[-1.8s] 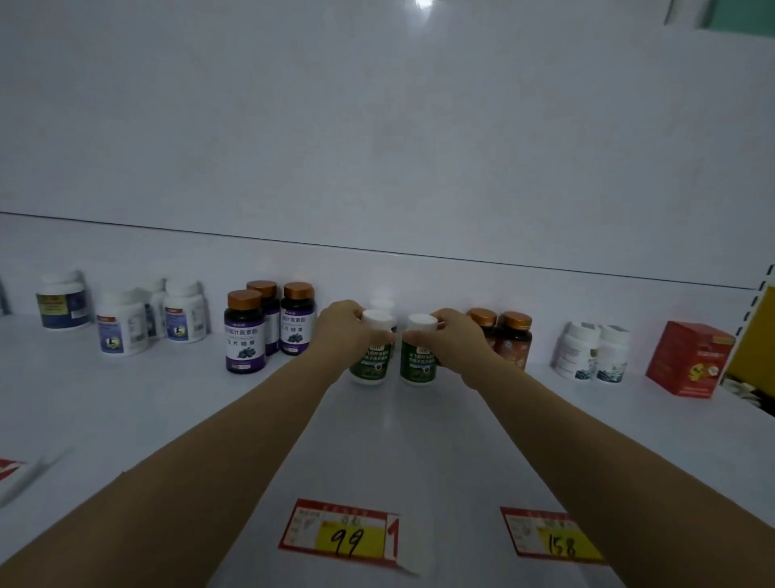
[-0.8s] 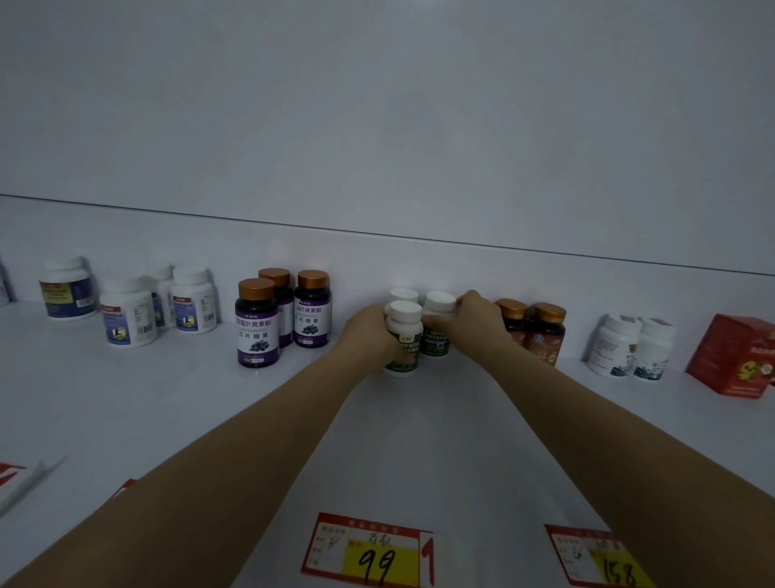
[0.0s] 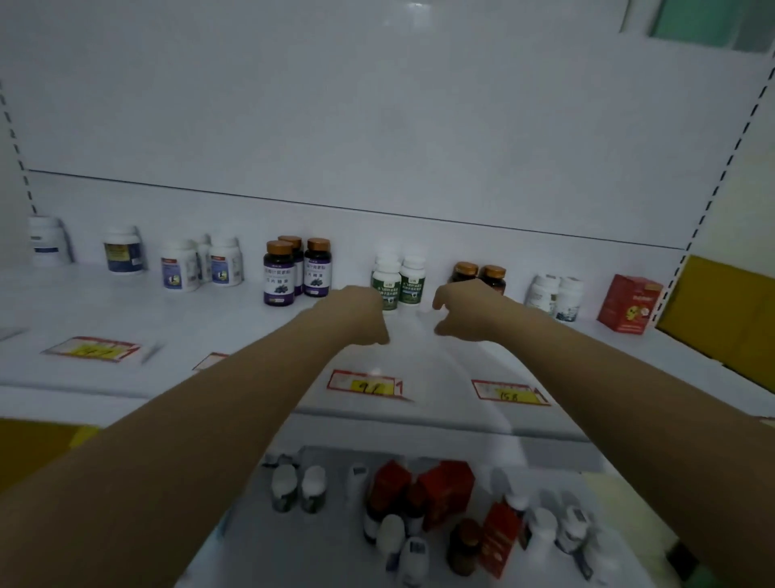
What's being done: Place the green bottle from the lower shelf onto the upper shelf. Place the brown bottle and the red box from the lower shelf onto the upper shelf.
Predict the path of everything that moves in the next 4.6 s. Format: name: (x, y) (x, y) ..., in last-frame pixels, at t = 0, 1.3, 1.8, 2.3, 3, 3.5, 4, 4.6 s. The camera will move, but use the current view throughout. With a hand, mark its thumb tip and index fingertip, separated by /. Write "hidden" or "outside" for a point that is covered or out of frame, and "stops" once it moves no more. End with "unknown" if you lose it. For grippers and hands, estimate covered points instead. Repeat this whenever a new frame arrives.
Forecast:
brown bottle: (465, 546) (465, 546) (470, 543) (484, 547) outside outside outside (661, 325)
red box with cartoon chick: (500, 537) (500, 537) (497, 539) (517, 544) outside outside outside (759, 342)
left hand: (391, 332)/(373, 310) outside/(432, 576) (485, 551)/(452, 508) (506, 540)/(483, 522) outside outside outside (706, 282)/(697, 286)
right hand: (436, 321)/(440, 307) outside/(531, 565) (492, 542)/(503, 510) (510, 542)/(521, 514) outside/(676, 564) outside outside (766, 296)/(737, 291)

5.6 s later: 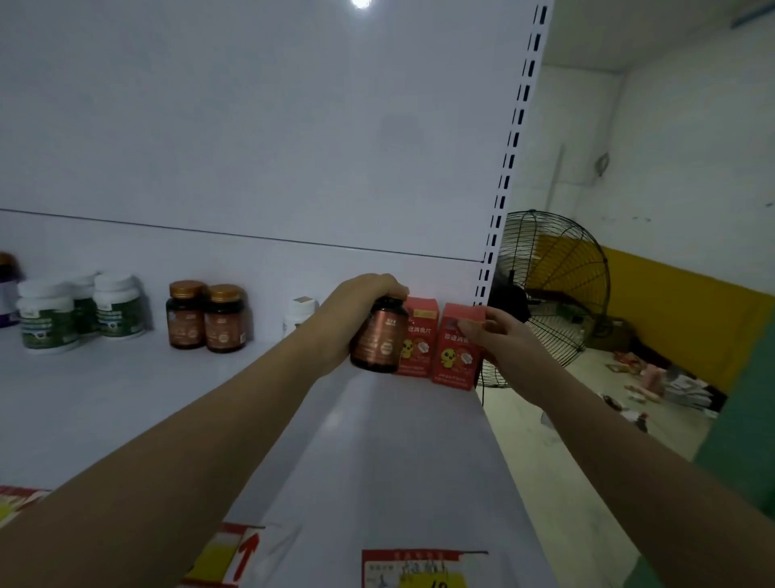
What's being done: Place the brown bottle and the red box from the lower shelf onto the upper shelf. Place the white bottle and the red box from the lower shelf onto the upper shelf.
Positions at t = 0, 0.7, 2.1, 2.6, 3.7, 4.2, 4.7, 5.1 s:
brown bottle: (380, 335) (373, 338) (141, 343) (173, 334) (173, 326) stops
left hand: (408, 291)/(408, 294) (401, 296)/(404, 298) (150, 303)/(156, 296) (170, 308)/(164, 295) outside outside outside outside
right hand: (458, 325)/(456, 313) (452, 325)/(465, 307) (240, 376)/(283, 368) (204, 381)/(253, 374) (14, 413)/(110, 379) outside outside outside/(142, 576)

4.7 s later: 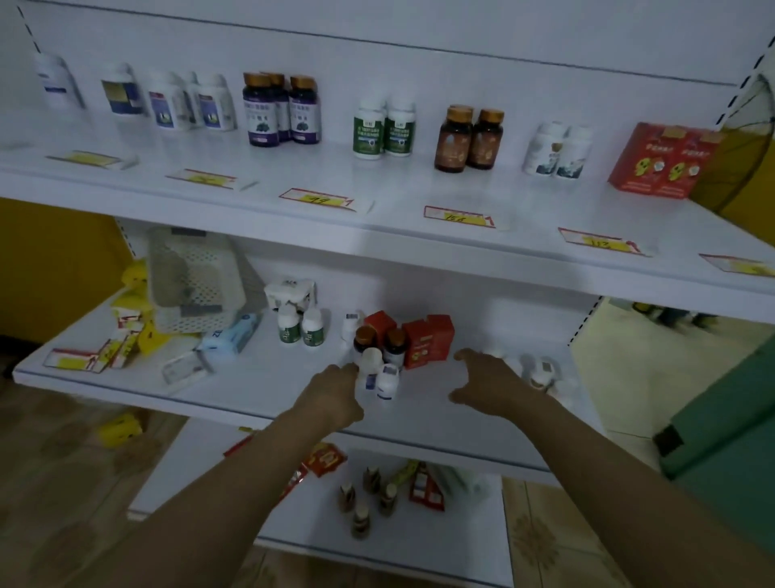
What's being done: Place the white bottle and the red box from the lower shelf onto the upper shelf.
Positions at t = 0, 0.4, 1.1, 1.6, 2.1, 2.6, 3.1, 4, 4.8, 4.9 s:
white bottle with blue stripe: (387, 381) (387, 381) (384, 380) (355, 364) (289, 350) (188, 312) (308, 269) (698, 149) (638, 136) (641, 136)
red box with cartoon chick: (417, 344) (417, 344) (419, 354) (403, 366) (333, 358) hidden hidden outside outside outside
left hand: (360, 412)/(354, 376) (380, 391)/(372, 364) (392, 376)/(383, 365) (383, 330)/(380, 338) (315, 291)/(322, 321) (217, 217)/(229, 248) (346, 158)/(394, 197) (769, 85)/(757, 109) (682, 95)/(661, 110) (684, 96)/(665, 112)
right hand: (445, 394)/(452, 352) (426, 349)/(423, 318) (425, 358)/(424, 336) (399, 345)/(394, 334) (373, 262)/(360, 291) (261, 180)/(253, 245) (387, 109)/(352, 194) outside/(765, 102) (682, 144)/(687, 133) (681, 144)/(692, 131)

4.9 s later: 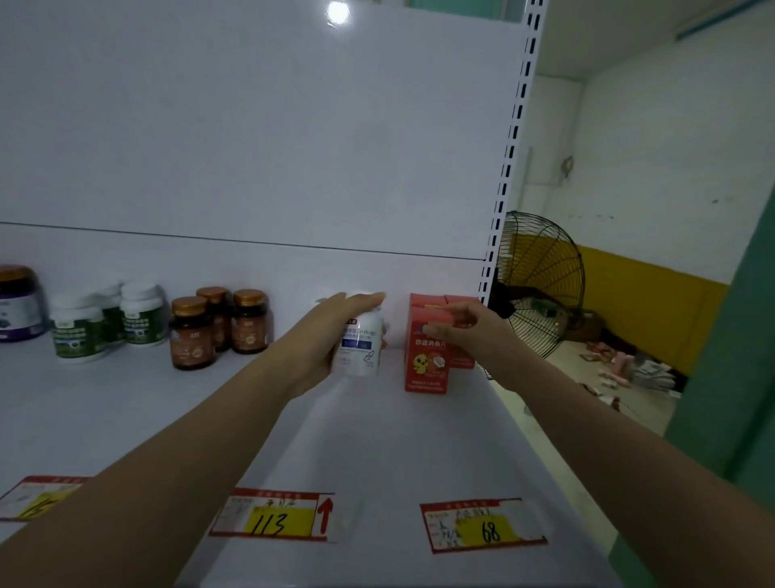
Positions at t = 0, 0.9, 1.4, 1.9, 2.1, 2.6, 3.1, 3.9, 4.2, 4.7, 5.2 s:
white bottle with blue stripe: (358, 336) (317, 342) (86, 396) outside hidden hidden outside outside outside outside outside
left hand: (387, 295)/(383, 306) (348, 300)/(338, 312) (111, 340)/(112, 349) unknown
right hand: (424, 331)/(436, 314) (384, 321)/(388, 304) (191, 387)/(213, 374) outside outside outside outside outside outside outside outside

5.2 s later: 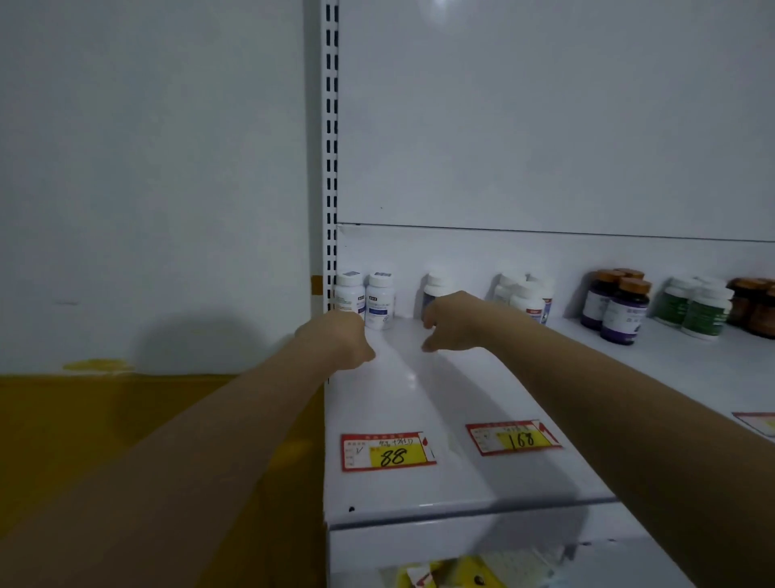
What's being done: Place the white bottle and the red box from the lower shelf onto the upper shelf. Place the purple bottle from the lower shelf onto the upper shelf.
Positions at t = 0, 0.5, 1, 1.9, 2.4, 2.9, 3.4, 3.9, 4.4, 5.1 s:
purple bottle with copper cap: (678, 523) (678, 523) (678, 523) (678, 523) (682, 522) (719, 526) outside outside outside outside
purple bottle with copper cap: (712, 517) (712, 517) (712, 517) (712, 517) (709, 520) (763, 515) outside outside outside outside
left hand: (373, 347)/(354, 344) (514, 400)/(481, 395) outside outside/(745, 556) (718, 522)/(703, 519) (761, 516)/(718, 504) outside outside outside outside/(773, 303)
right hand: (419, 341)/(429, 325) (573, 401)/(572, 370) outside outside (722, 519)/(707, 501) outside/(766, 501) outside outside outside outside/(774, 289)

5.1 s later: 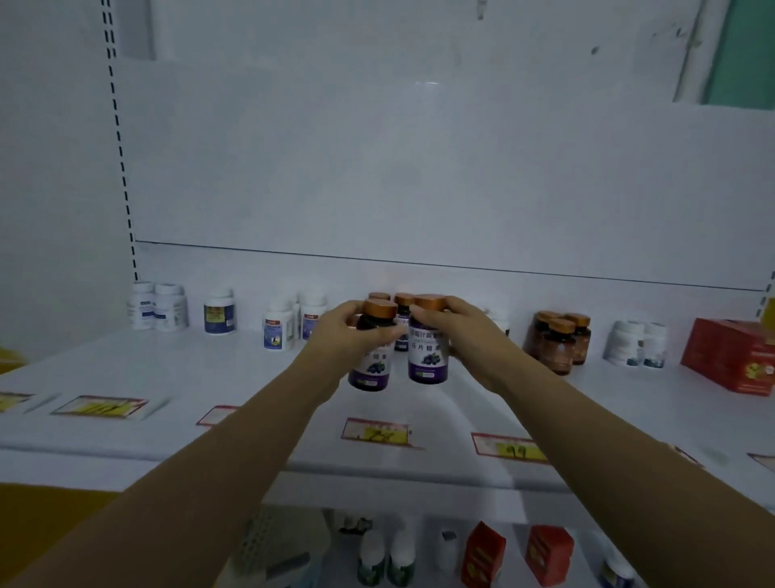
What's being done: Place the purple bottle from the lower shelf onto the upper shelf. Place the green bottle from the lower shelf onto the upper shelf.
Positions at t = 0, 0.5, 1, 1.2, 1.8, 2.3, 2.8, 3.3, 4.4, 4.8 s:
purple bottle with copper cap: (427, 339) (408, 340) (407, 333) stops
green-label bottle with white cap: (372, 558) (372, 558) (372, 558) (372, 558) (372, 558) (372, 558) (372, 558) (372, 558) (377, 570) outside
green-label bottle with white cap: (402, 558) (402, 558) (402, 558) (402, 558) (402, 558) (402, 558) (402, 558) (402, 558) (399, 566) outside
left hand: (401, 330)/(386, 313) (392, 333)/(372, 315) (384, 366)/(367, 335) (384, 365)/(369, 334) (356, 369)/(343, 349) (332, 402)/(316, 369) outside outside (393, 569)/(386, 550) (386, 562)/(378, 554)
right hand: (411, 310)/(412, 303) (394, 321)/(408, 312) (388, 315)/(408, 308) (386, 316)/(409, 309) (411, 354)/(422, 342) (435, 394)/(456, 369) outside outside (394, 560)/(402, 533) (398, 574)/(399, 565)

